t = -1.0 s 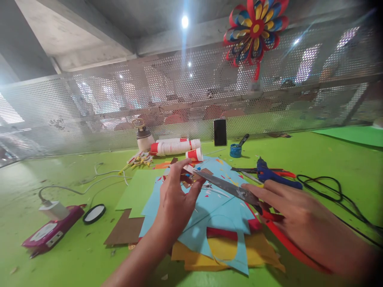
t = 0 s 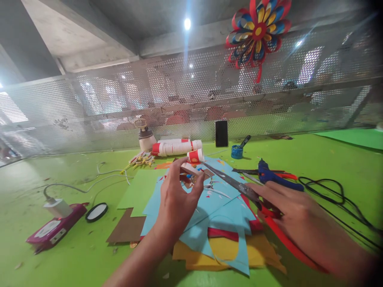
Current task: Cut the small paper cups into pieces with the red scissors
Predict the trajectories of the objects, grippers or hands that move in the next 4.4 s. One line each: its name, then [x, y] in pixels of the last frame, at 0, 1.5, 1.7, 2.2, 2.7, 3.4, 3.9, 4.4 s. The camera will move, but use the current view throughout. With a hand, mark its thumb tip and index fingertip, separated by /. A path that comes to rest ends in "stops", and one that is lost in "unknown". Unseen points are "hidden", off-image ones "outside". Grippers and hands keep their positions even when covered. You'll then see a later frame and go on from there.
red-handled scissors: hidden [253, 181] [259, 178] [242, 175] [231, 168] [233, 178] [243, 181] [239, 211]
white paper cup base piece: [190, 169] [202, 173] [203, 175] [206, 174] [211, 178] [219, 187] [190, 167] [180, 165]
left hand: [200, 175]/[189, 160] [208, 182]/[200, 161] [210, 187]/[200, 161] [207, 182]/[200, 154] [216, 191]/[209, 165] [212, 186]/[218, 172] [184, 169]/[188, 154] [172, 167]/[179, 149]

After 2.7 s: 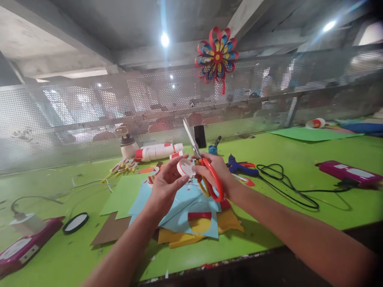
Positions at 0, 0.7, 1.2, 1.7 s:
red-handled scissors: [202, 159] [204, 168] [208, 165] [204, 186]
white paper cup base piece: [186, 168] [194, 175] [169, 163] [160, 161]
left hand: [189, 177]/[184, 158] [187, 174]/[192, 164] [164, 163]/[168, 152] [153, 162]/[159, 148]
right hand: [190, 168]/[190, 159] [201, 173]/[197, 155] [198, 165]/[202, 178] [194, 190]/[190, 193]

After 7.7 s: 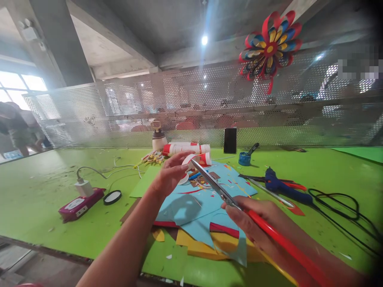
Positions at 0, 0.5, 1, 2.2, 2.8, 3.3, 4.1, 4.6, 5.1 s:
red-handled scissors: [238, 208] [239, 207] [237, 206] [236, 205] [237, 207] [237, 207] [237, 208] [237, 207] [241, 196]
left hand: [189, 167]/[194, 152] [194, 168]/[192, 148] [197, 168]/[191, 144] [199, 169]/[195, 147] [200, 170]/[196, 148] [200, 169]/[196, 148] [201, 170]/[196, 149] [200, 169]/[197, 150] [199, 167]/[193, 145]
right hand: [222, 209]/[235, 230] [223, 207]/[228, 218] [224, 211]/[221, 201] [223, 212]/[220, 199] [229, 207]/[224, 207] [231, 207]/[224, 207] [235, 211]/[223, 207] [228, 207]/[225, 216] [233, 197]/[226, 195]

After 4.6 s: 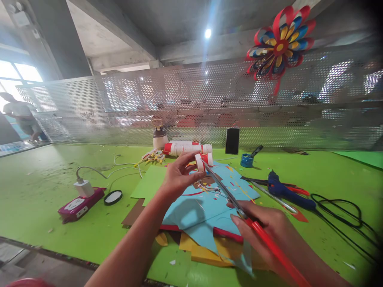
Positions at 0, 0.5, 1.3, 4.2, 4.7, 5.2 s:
red-handled scissors: [244, 215] [248, 203] [245, 221] hidden hidden [250, 228]
white paper cup base piece: [199, 163] [198, 162] [186, 164] [191, 174] stops
left hand: [207, 174]/[203, 154] [206, 173]/[200, 149] [178, 155]/[193, 163] [185, 161]/[196, 174] stops
right hand: [235, 216]/[231, 223] [241, 205]/[231, 201] [242, 230]/[226, 220] unknown

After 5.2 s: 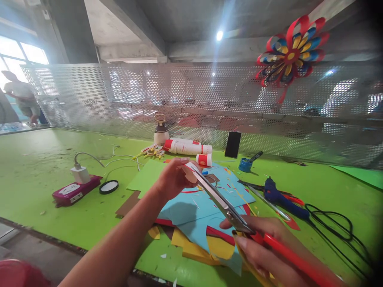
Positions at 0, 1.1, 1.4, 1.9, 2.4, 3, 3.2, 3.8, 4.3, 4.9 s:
red-handled scissors: [245, 229] [240, 230] [246, 224] [246, 225] [246, 225] [247, 226] [245, 225] [248, 217] [263, 201] [262, 207]
white paper cup base piece: [191, 172] [193, 163] [194, 162] [196, 160] [198, 162] [198, 163] [198, 163] [194, 160] [221, 191] [228, 203]
left hand: [189, 158]/[197, 173] [192, 154]/[201, 162] [191, 157]/[203, 157] [192, 160]/[203, 153] [195, 162]/[205, 156] [195, 162]/[206, 157] [195, 162]/[204, 157] [191, 162]/[199, 152] [226, 201]/[232, 186] [232, 216]/[238, 196]
right hand: [239, 236]/[226, 227] [235, 237]/[229, 246] [241, 232]/[226, 224] [242, 232]/[226, 226] [240, 231]/[224, 219] [237, 231]/[224, 224] [236, 228]/[222, 222] [240, 221]/[233, 221] [246, 205]/[244, 187] [244, 209]/[242, 192]

